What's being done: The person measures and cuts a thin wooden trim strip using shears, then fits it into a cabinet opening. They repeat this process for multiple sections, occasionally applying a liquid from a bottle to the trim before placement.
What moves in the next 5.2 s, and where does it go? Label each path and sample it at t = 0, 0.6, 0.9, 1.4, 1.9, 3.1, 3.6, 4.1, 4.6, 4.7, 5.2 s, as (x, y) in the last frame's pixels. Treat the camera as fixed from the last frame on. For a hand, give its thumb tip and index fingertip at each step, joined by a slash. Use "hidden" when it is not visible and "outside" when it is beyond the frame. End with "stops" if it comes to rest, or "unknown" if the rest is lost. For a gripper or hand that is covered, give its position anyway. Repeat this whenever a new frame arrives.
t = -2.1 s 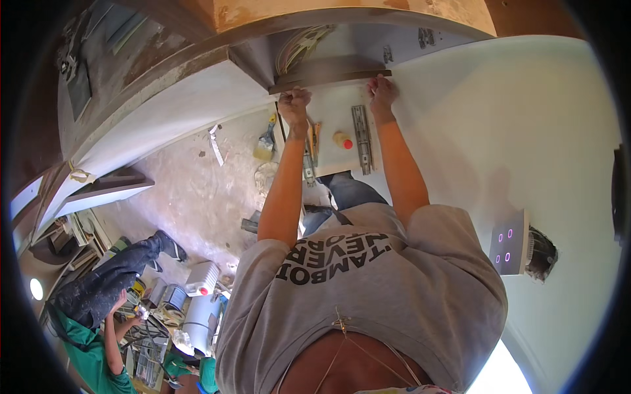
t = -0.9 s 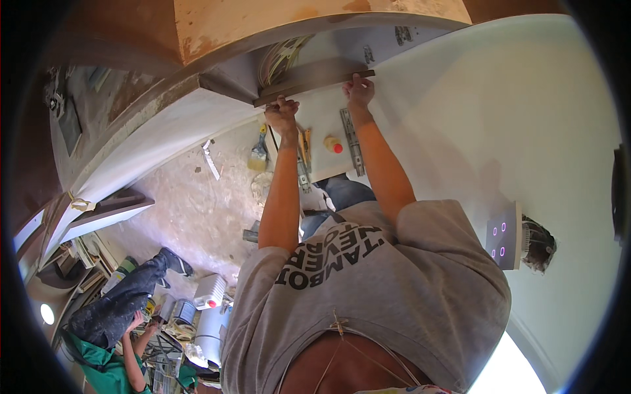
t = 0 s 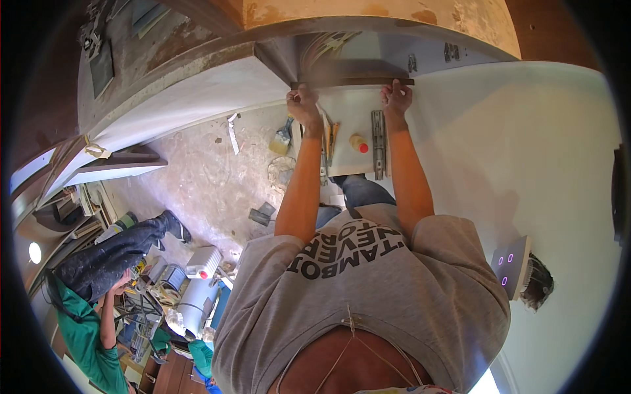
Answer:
thin brown wooden trim strip: (352, 82) (353, 81) (353, 81) (352, 81) (340, 99) (257, 306) (257, 347) (277, 358) (285, 357) (283, 356) (276, 347)
left hand: (303, 85)/(302, 92) (301, 84)/(300, 90) (303, 87)/(301, 92) (302, 84)/(300, 90) (289, 112)/(289, 114) (242, 318)/(242, 312) (251, 352)/(251, 347) (271, 363)/(270, 358) (279, 359)/(280, 355) (277, 358)/(277, 354) (269, 350)/(269, 344)
right hand: (395, 79)/(400, 87) (393, 78)/(399, 85) (394, 78)/(399, 84) (393, 76)/(398, 81) (388, 94)/(390, 98) (302, 224)/(296, 217) (282, 241)/(281, 236) (274, 269)/(269, 268) (262, 268)/(260, 264) stops

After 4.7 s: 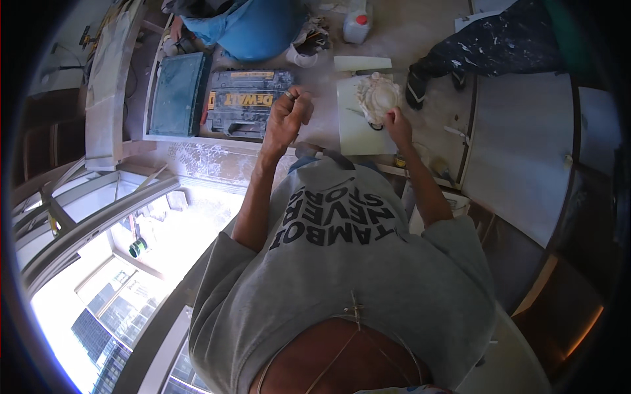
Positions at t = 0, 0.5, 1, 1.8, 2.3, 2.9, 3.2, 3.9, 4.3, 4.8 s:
thin brown wooden trim strip: (307, 110) (325, 102) (303, 122) (319, 120) (314, 117) (325, 105) (325, 99) (329, 105) (332, 105) (336, 106)
black-handled scissors: (368, 118) (368, 118) (368, 118) (355, 145) (357, 140) (358, 120) (358, 123) stops
left hand: (308, 94)/(317, 100) (326, 87)/(334, 92) (278, 80)/(289, 79) (319, 86)/(329, 90) (313, 95)/(321, 100) (327, 92)/(335, 101) (326, 93)/(332, 103) (327, 103)/(337, 111) (330, 104)/(338, 112) (337, 103)/(340, 114)
right hand: (386, 116)/(388, 114) (384, 112)/(386, 111) (381, 134)/(383, 130) (363, 149)/(366, 139) (365, 146)/(368, 137) (357, 135)/(353, 124) (357, 136)/(351, 122) (353, 143)/(360, 125) (357, 143)/(368, 131) (355, 142)/(368, 133)

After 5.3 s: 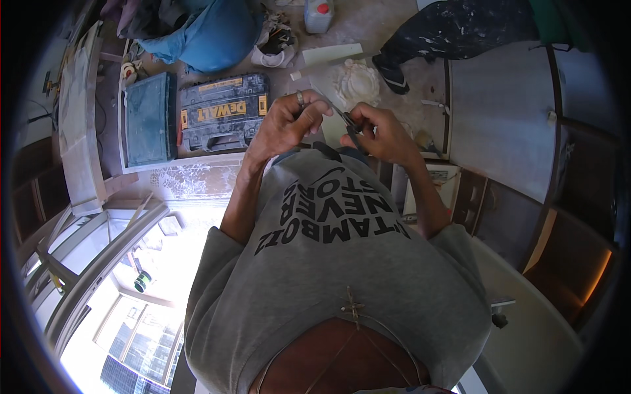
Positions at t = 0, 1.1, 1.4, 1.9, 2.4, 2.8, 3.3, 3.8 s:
thin brown wooden trim strip: (321, 107) (409, 134) (436, 140) (461, 158) (455, 168) (471, 182) (474, 199) (475, 203)
black-handled scissors: (347, 121) (386, 136) (435, 170) (440, 208) (408, 199) (404, 197) (418, 204) (418, 204)
left hand: (322, 106)/(326, 117) (402, 81)/(407, 70) (454, 104)/(449, 89) (466, 138)/(465, 129) (463, 143)/(462, 137) (484, 156)/(483, 153) (487, 169)/(487, 169) (481, 176)/(480, 172)
right hand: (344, 142)/(356, 130) (380, 146)/(377, 138) (429, 175)/(427, 170) (440, 205)/(437, 205) (405, 198)/(401, 207) (401, 197)/(401, 200) (461, 227)/(462, 219) (466, 234)/(463, 233)

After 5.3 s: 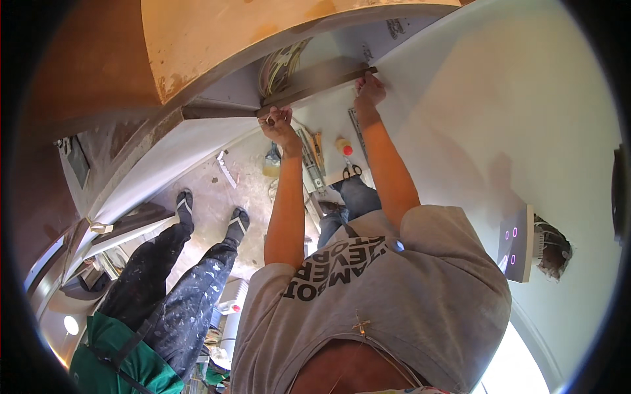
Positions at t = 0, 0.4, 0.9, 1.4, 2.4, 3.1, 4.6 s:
thin brown wooden trim strip: (317, 89) (317, 88) (317, 89) (318, 89) (317, 88) (316, 88) (271, 277)
black-handled scissors: (351, 168) (351, 168) (351, 168) (351, 168) (351, 168) (351, 168) (358, 180)
left hand: (273, 109)/(270, 114) (272, 110)/(271, 115) (274, 109)/(277, 114) (275, 112)/(272, 114) (268, 113)/(269, 115) (267, 112)/(268, 114) (262, 273)/(265, 268)
right hand: (368, 72)/(370, 78) (367, 73)/(371, 77) (368, 73)/(371, 77) (368, 73)/(370, 78) (368, 70)/(372, 76) (368, 71)/(370, 75) (357, 182)/(361, 182)

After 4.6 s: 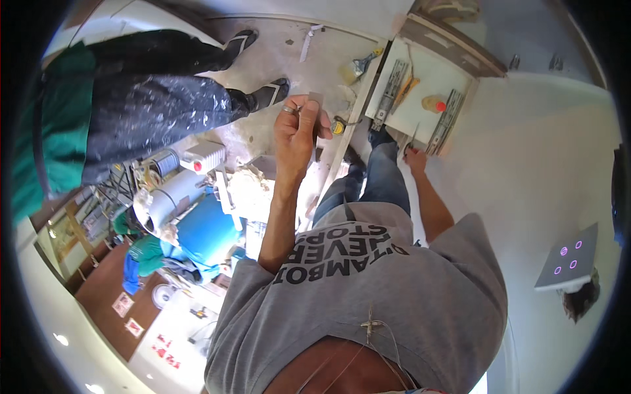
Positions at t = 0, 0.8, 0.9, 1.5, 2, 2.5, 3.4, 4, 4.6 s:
thin brown wooden trim strip: (315, 118) (246, 235) (245, 237) (248, 254) (245, 251) (240, 252) (250, 248) (238, 250) (251, 227)
black-handled scissors: (411, 145) (292, 244) (291, 245) (274, 271) (266, 273) (261, 271) (274, 260) (280, 238) hidden
left hand: (313, 103)/(318, 104) (242, 231)/(249, 226) (242, 234)/(249, 230) (245, 255)/(247, 247) (242, 251)/(247, 249) (238, 252)/(243, 251) (249, 249)/(254, 249) (244, 255)/(252, 249) (256, 227)/(265, 219)
right hand: (406, 148)/(407, 151) (311, 229)/(303, 210) (310, 231)/(302, 212) (294, 262)/(296, 239) (286, 265)/(292, 249) (277, 265)/(284, 250) (287, 260)/(293, 244) (279, 238)/(288, 227) (397, 143)/(407, 143)

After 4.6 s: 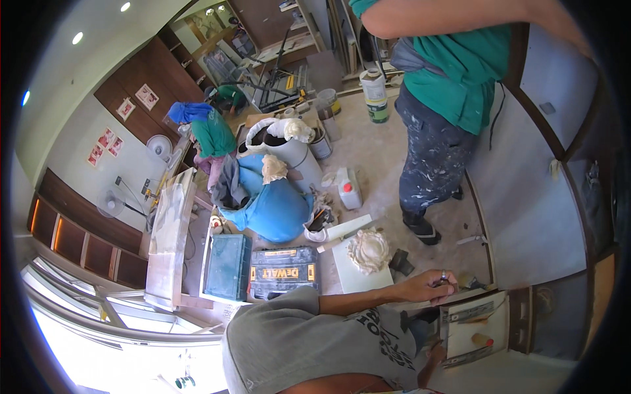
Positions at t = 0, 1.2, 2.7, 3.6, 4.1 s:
thin brown wooden trim strip: (440, 284) (474, 279) (486, 288) (523, 322) (523, 323)
left hand: (453, 288)/(453, 291) (484, 282)/(481, 286) (506, 263)/(509, 254) (523, 290)/(522, 289) (523, 289)/(521, 288)
right hand: (435, 340)/(437, 346) (447, 328)/(449, 334) (470, 329)/(472, 316) (520, 348)/(517, 348) (519, 351)/(515, 351)

